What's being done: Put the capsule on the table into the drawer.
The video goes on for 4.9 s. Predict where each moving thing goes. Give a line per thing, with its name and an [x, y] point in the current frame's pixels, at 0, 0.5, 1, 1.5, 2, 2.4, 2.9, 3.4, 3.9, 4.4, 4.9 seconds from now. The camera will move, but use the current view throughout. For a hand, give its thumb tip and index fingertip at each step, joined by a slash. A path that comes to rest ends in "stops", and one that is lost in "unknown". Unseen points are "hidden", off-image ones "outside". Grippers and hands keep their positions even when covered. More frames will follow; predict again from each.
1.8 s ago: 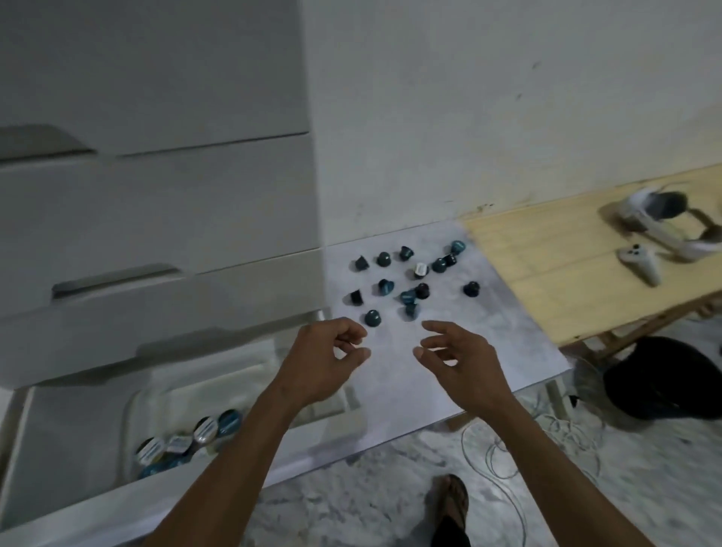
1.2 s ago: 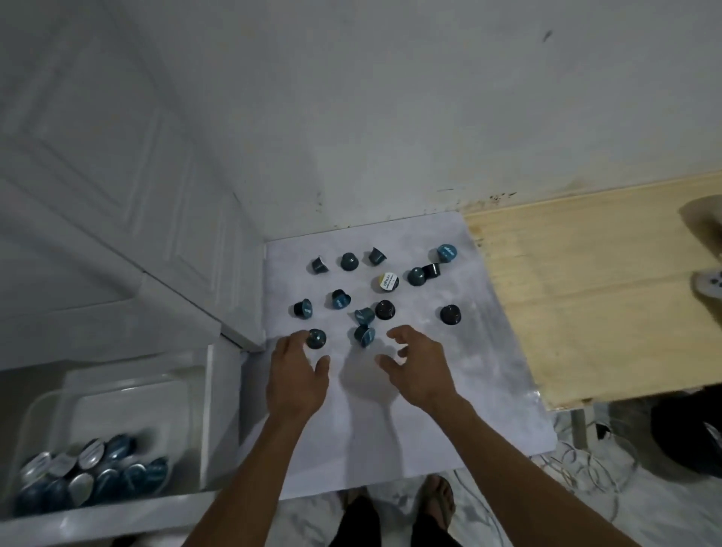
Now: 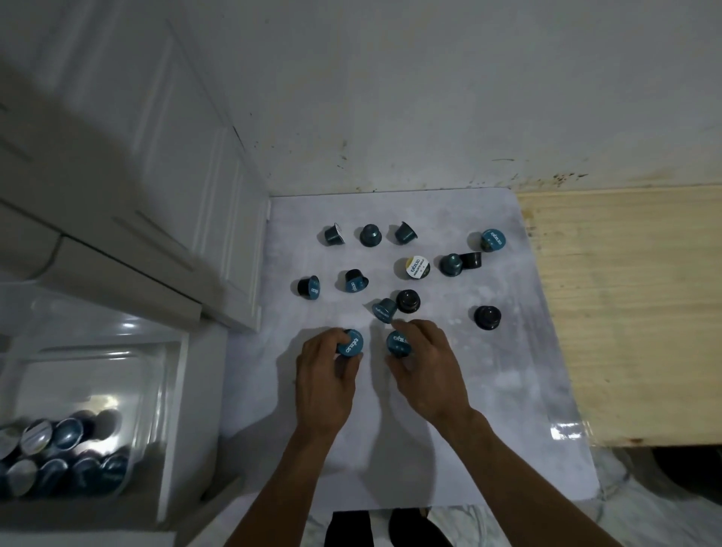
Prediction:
teal coffee capsule: [350, 343] [356, 348] [107, 457] outside [50, 386] [123, 377] [115, 389] [120, 391] [112, 389] [90, 400] [87, 427]
teal coffee capsule: [398, 343] [398, 342] [234, 418] outside [100, 396] [116, 408] [114, 419] [114, 424] [116, 429] [123, 422] [121, 432]
left hand: [361, 355]/[350, 339] [362, 362]/[354, 345] [131, 479]/[96, 448] outside [36, 399]/[40, 389] [93, 400]/[106, 365] [105, 388]/[120, 380] [102, 404]/[108, 393] [103, 398]/[129, 382] [86, 414]/[109, 398] [80, 435]/[102, 418]
right hand: [391, 357]/[395, 324] [397, 361]/[401, 342] [230, 455]/[236, 418] outside [87, 418]/[97, 401] [104, 421]/[111, 398] [100, 434]/[105, 416] [100, 437]/[104, 420] [93, 447]/[113, 428] [106, 441]/[103, 425] [104, 441]/[106, 425]

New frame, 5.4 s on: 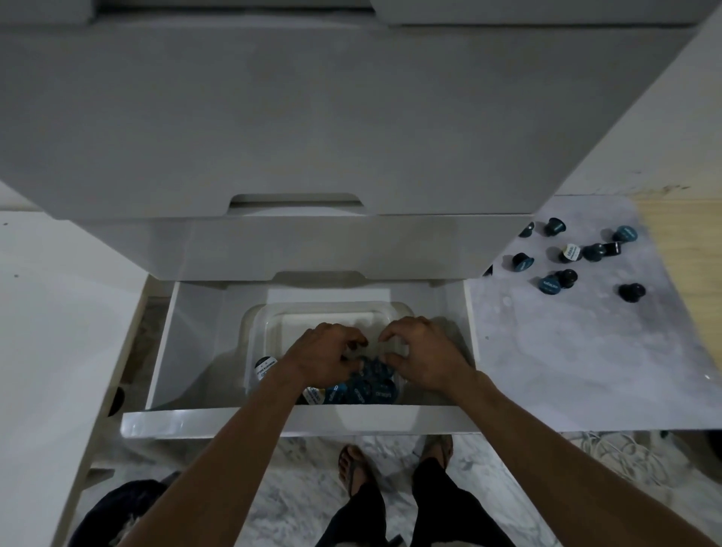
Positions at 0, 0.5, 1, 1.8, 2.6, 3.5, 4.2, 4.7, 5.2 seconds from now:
teal coffee capsule: [549, 284] [549, 284] [549, 284] [552, 285] [557, 289] [585, 330] [232, 367] [266, 337] [274, 339]
dark capsule with teal lid: [632, 292] [632, 292] [632, 292] [622, 294] [620, 296] [643, 308] [364, 353] [305, 327] [299, 335]
left hand: [362, 363]/[366, 340] [474, 323]/[471, 304] [621, 334]/[603, 319] [561, 285]/[555, 289] [571, 298]/[555, 285] [604, 342]/[588, 325] [245, 377]/[235, 357] [271, 344]/[271, 331] [275, 348]/[274, 340]
right hand: [384, 355]/[380, 337] [522, 315]/[528, 286] [718, 323]/[715, 309] [629, 296]/[622, 290] [625, 310]/[632, 291] [659, 324]/[658, 309] [365, 371]/[367, 354] [301, 335]/[302, 326] [304, 347]/[300, 337]

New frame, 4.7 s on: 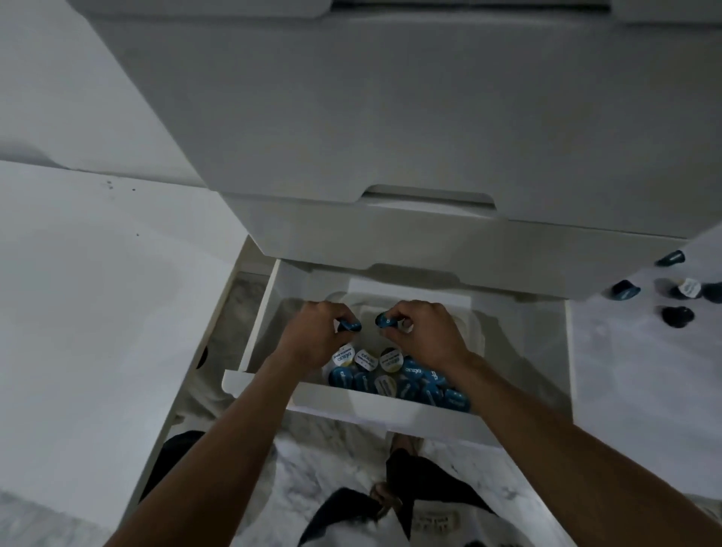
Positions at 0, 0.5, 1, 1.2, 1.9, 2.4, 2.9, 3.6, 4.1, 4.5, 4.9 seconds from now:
dark capsule with teal lid: [387, 321] [377, 327] [379, 334] [371, 332] stops
teal coffee capsule: [579, 289] [579, 289] [579, 289] [579, 289] [579, 289] [579, 289] [579, 289] [586, 296] [623, 303] [625, 313] [625, 314]
left hand: [353, 332]/[354, 320] [353, 336]/[353, 328] [353, 331]/[351, 331] [351, 328]/[353, 327] [360, 328]/[356, 306] [555, 364]/[545, 337] outside [578, 300]/[584, 285] [629, 309]/[624, 298] [633, 324]/[623, 310] [632, 327]/[619, 310]
right hand: [384, 329]/[385, 319] [382, 340]/[378, 330] [383, 340]/[382, 326] [375, 337]/[370, 327] [394, 325]/[406, 303] [613, 375]/[634, 351] outside [683, 326]/[666, 302] [683, 319]/[673, 296] [685, 334]/[696, 320] [687, 335]/[697, 320]

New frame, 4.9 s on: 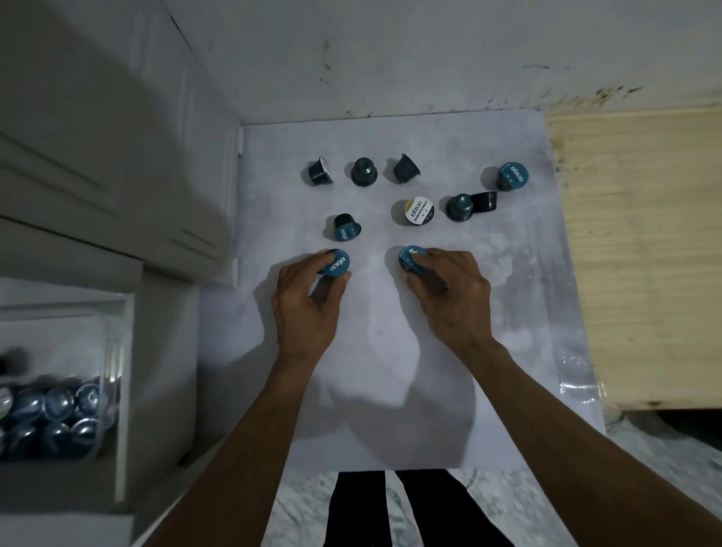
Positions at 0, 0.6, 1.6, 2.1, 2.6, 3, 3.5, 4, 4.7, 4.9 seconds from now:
teal coffee capsule: [335, 263] [242, 345] outside [1, 352] outside [4, 362] outside outside stops
dark capsule with teal lid: [412, 259] [342, 302] outside [44, 345] [40, 354] [43, 358] [28, 362] stops
left hand: [345, 277]/[329, 257] [255, 365]/[230, 342] outside outside outside outside outside outside [216, 441]/[225, 394] [315, 352]/[311, 325]
right hand: [410, 275]/[420, 253] [335, 333]/[346, 302] outside [19, 366]/[23, 344] [20, 379]/[23, 360] [15, 381]/[20, 360] [16, 371]/[11, 358] outside [299, 432]/[324, 391] [405, 340]/[419, 310]

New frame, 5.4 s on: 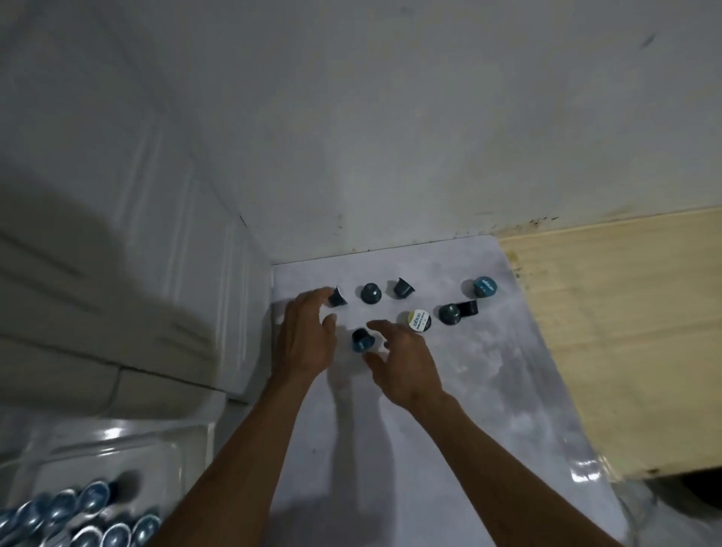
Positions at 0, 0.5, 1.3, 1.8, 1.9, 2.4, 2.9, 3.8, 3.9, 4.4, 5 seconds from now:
dark capsule with white lid: [336, 297] [344, 308] [348, 334] [345, 396] [331, 433] outside [58, 511] [105, 495] [106, 494] [101, 495] [115, 502]
teal coffee capsule: [362, 339] [373, 339] [377, 343] [387, 383] [376, 403] outside [104, 499] [134, 477] [136, 477] [137, 479] [147, 485]
left hand: [331, 315]/[330, 291] [350, 312]/[347, 297] [354, 343]/[346, 326] [358, 408]/[345, 387] [343, 447]/[329, 423] outside [63, 525]/[61, 508] [111, 514]/[106, 495] [111, 513]/[105, 494] [109, 516]/[102, 501] [108, 499]/[123, 471]
right hand: [366, 353]/[368, 323] [368, 341]/[371, 339] [381, 356]/[380, 341] [390, 398]/[394, 383] [377, 419]/[384, 402] outside [100, 516]/[101, 498] [131, 487]/[134, 469] [136, 487]/[137, 471] [135, 483]/[132, 462] [148, 483]/[145, 480]

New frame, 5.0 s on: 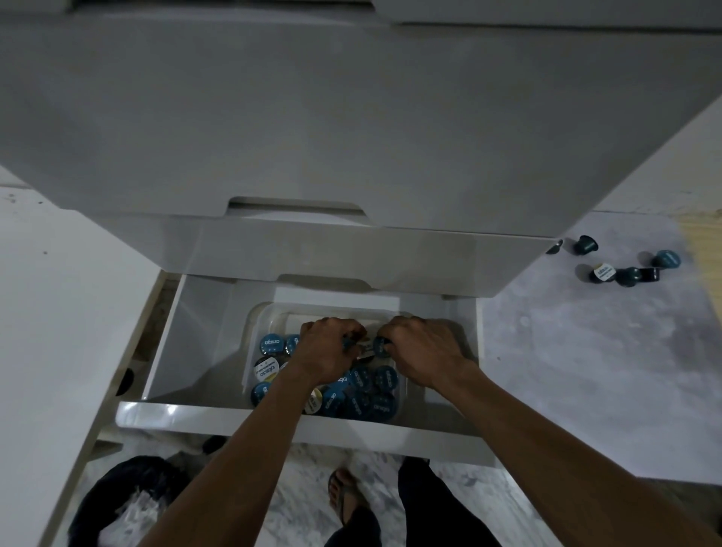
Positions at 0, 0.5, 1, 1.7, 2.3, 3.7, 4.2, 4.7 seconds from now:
dark capsule with white lid: [602, 273] [602, 273] [602, 273] [602, 273] [602, 273] [594, 292] [607, 293] [576, 340]
teal coffee capsule: [627, 276] [627, 276] [627, 276] [627, 276] [627, 276] [628, 305] [638, 302] [612, 324]
left hand: [361, 345]/[366, 330] [358, 346]/[368, 335] [353, 343]/[359, 324] [531, 362]/[526, 343] [632, 305]/[623, 283] [608, 303]/[594, 288] [618, 304]/[611, 290] [586, 357]/[587, 337]
right hand: [391, 342]/[383, 340] [399, 347]/[388, 349] [386, 344]/[379, 321] [562, 354]/[569, 328] [676, 296]/[672, 274] [631, 315]/[638, 305] [640, 312]/[649, 302] [615, 338]/[620, 324]

